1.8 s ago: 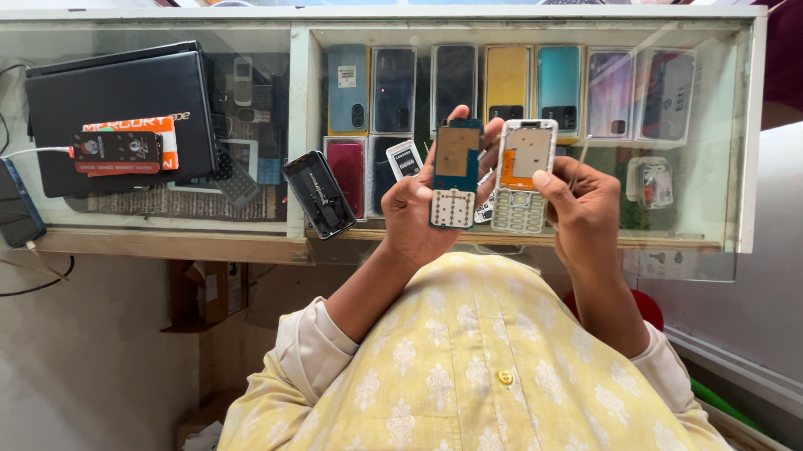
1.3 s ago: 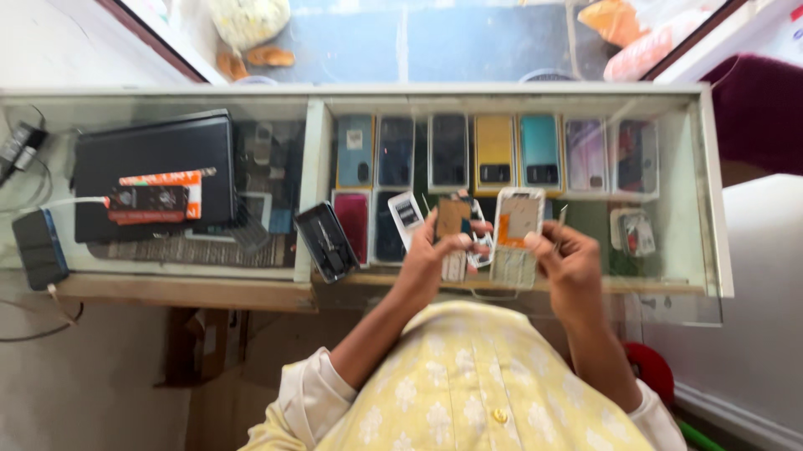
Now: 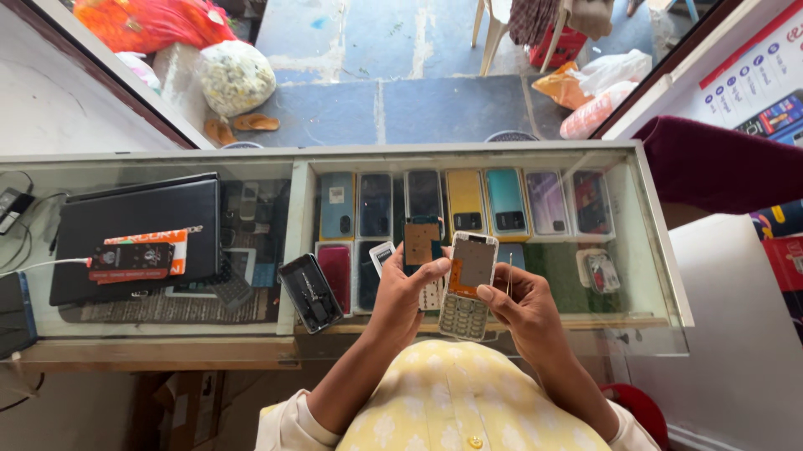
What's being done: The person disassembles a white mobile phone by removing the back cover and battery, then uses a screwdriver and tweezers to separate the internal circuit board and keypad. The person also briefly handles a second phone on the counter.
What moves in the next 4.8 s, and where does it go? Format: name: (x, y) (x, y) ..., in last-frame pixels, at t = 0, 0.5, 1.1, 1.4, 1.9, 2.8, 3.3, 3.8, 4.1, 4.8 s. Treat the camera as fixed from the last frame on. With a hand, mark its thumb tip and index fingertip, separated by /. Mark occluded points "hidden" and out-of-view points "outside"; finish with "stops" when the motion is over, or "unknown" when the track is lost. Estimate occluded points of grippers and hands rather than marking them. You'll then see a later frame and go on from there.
blue-green phone circuit board: (424, 261) (424, 256) (431, 263) (431, 264) (424, 261) (454, 282) (448, 290) (449, 293) (449, 289) (452, 286)
white phone front housing with keypad: (469, 286) (467, 280) (482, 287) (478, 287) (477, 284) (481, 337) (474, 338) (473, 338) (473, 334) (475, 328)
metal tweezers: (509, 278) (506, 269) (528, 274) (527, 275) (524, 289) (516, 279) (503, 276) (500, 277) (500, 275) (501, 270)
left hand: (444, 265)/(440, 242) (443, 259)/(441, 232) (444, 265)/(454, 234) (435, 258)/(451, 237) (448, 269)/(443, 236) (476, 304)/(480, 278) (467, 304)/(474, 287) stops
right hand: (484, 289)/(474, 281) (482, 282)/(473, 275) (500, 291)/(490, 277) (491, 290)/(483, 271) (486, 293)/(492, 255) (490, 298)/(493, 301) (484, 297)/(492, 304) (483, 298)/(490, 302) (484, 295)/(489, 300) (490, 287)/(482, 275)

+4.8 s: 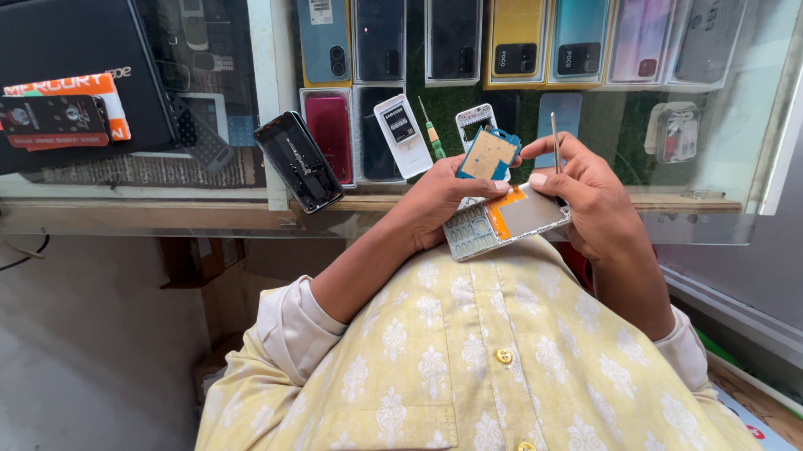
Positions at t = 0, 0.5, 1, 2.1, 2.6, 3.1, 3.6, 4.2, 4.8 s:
blue-green phone circuit board: (484, 165) (485, 171) (480, 175) (465, 171) (458, 171) (460, 163) (458, 174) (433, 177) (436, 185)
white phone front housing with keypad: (507, 220) (497, 206) (493, 213) (489, 221) (484, 224) (492, 227) (492, 234) (477, 238) (482, 256)
metal tweezers: (556, 148) (566, 142) (569, 194) (573, 189) (561, 199) (609, 214) (609, 219) (574, 215) (584, 237)
left hand: (504, 189)/(513, 165) (496, 182)/(505, 175) (484, 200)/(502, 176) (479, 207)/(491, 171) (474, 210)/(488, 167) (471, 207)/(490, 157) (468, 211)/(481, 169) (454, 218)/(460, 161) (456, 234)/(462, 165)
right hand: (536, 172)/(527, 150) (547, 157)/(533, 170) (565, 213)/(531, 191) (550, 201)/(543, 184) (535, 209)/(531, 200) (558, 213)/(563, 203) (565, 210)/(564, 211) (542, 210)/(541, 211) (547, 232)/(552, 222)

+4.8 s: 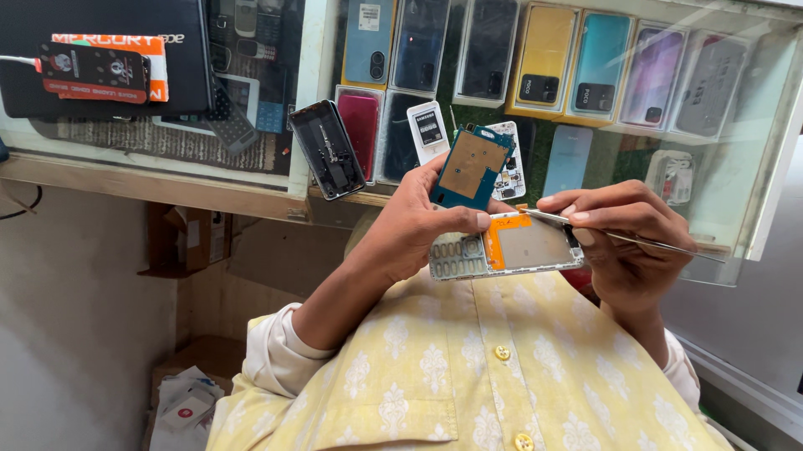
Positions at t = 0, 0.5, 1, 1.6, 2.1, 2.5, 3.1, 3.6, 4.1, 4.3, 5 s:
blue-green phone circuit board: (468, 177) (469, 176) (470, 173) (475, 168) (472, 166) (474, 176) (467, 180) (417, 199) (438, 214) (443, 222) (514, 240)
white phone front housing with keypad: (506, 247) (507, 244) (509, 239) (516, 222) (511, 209) (539, 194) (533, 186) (549, 189) (544, 192) (544, 192) (560, 187)
metal tweezers: (609, 233) (612, 230) (613, 223) (694, 183) (590, 164) (633, 156) (610, 163) (603, 165) (577, 169) (576, 177) (611, 198)
left hand: (485, 221)/(493, 163) (481, 220)/(492, 165) (482, 214)/(491, 163) (492, 206)/(497, 153) (495, 201)/(492, 152) (499, 201)/(495, 155) (495, 206)/(490, 156) (422, 179)/(436, 178) (423, 187)/(455, 197) (429, 194)/(463, 205) (507, 197)/(545, 224)
right hand: (574, 225)/(579, 218) (584, 229)/(583, 213) (581, 215)/(581, 205) (702, 167)/(655, 192) (557, 181)/(563, 172) (611, 160)/(598, 153) (586, 177)/(575, 160) (582, 172)/(578, 165) (570, 165)/(577, 159) (577, 169)/(578, 164) (601, 213)/(579, 203)

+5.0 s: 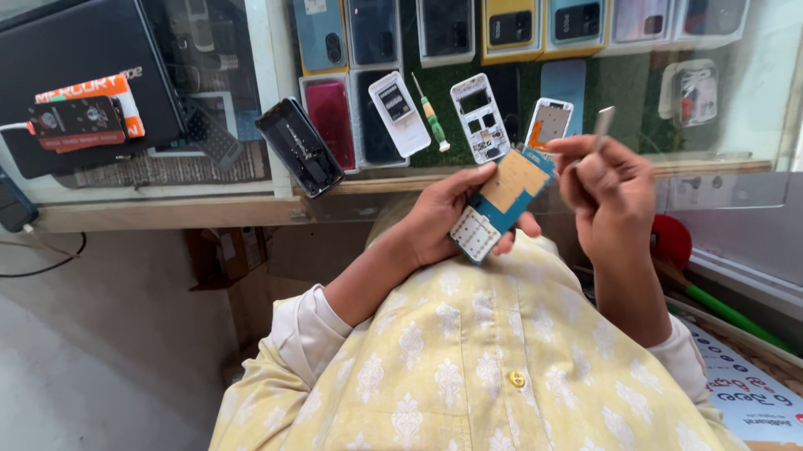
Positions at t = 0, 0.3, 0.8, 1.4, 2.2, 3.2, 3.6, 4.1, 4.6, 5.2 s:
blue-green phone circuit board: (501, 204) (505, 187) (492, 177) (487, 165) (494, 185) (520, 167) (489, 162) (463, 158) (444, 135) (362, 148)
metal tweezers: (598, 138) (572, 120) (556, 102) (565, 106) (589, 140) (584, 161) (589, 119) (597, 119) stops
left hand: (484, 160)/(532, 180) (491, 139)/(540, 167) (477, 133)/(524, 156) (503, 158)/(504, 140) (514, 181)/(520, 164) (527, 158)/(531, 156) (490, 139)/(497, 144) (455, 105)/(537, 125) (419, 81)/(505, 103) (325, 115)/(385, 101)
right hand: (589, 158)/(566, 150) (570, 142)/(547, 135) (549, 129)/(532, 110) (549, 129)/(535, 122) (552, 148)/(557, 142) (581, 166)/(592, 158) (583, 128)/(598, 106) unknown

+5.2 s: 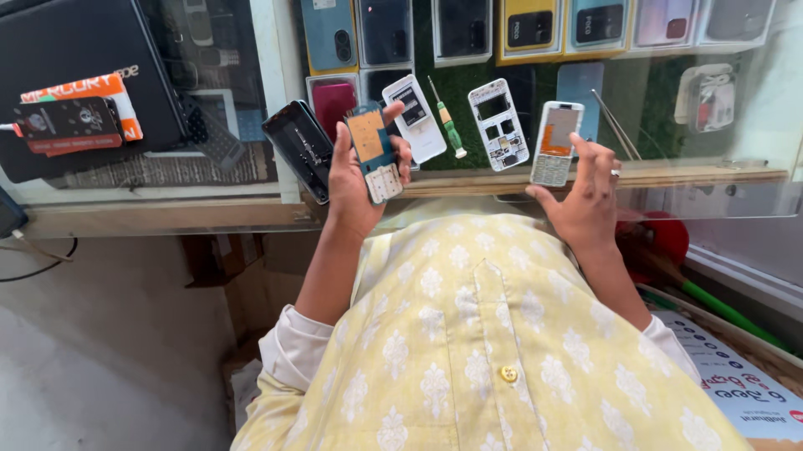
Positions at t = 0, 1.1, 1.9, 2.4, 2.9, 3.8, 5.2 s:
blue-green phone circuit board: (374, 154) (390, 170) (388, 131) (405, 140) (449, 119) (473, 104) (491, 110)
white phone front housing with keypad: (556, 144) (557, 99) stops
white phone inner frame with cutouts: (498, 124) (502, 112) (493, 84) stops
left hand: (336, 120)/(398, 104) (367, 140)/(408, 130) (407, 125)/(406, 116) (362, 103)/(438, 92) (399, 77)/(477, 68) (465, 105)/(491, 88) (492, 142)/(493, 128)
right hand: (532, 191)/(576, 138) (530, 113)/(542, 92) (502, 110)/(506, 103) (501, 120)/(504, 115) (497, 166)/(508, 153) (506, 143)/(501, 142) (514, 126)/(508, 121)

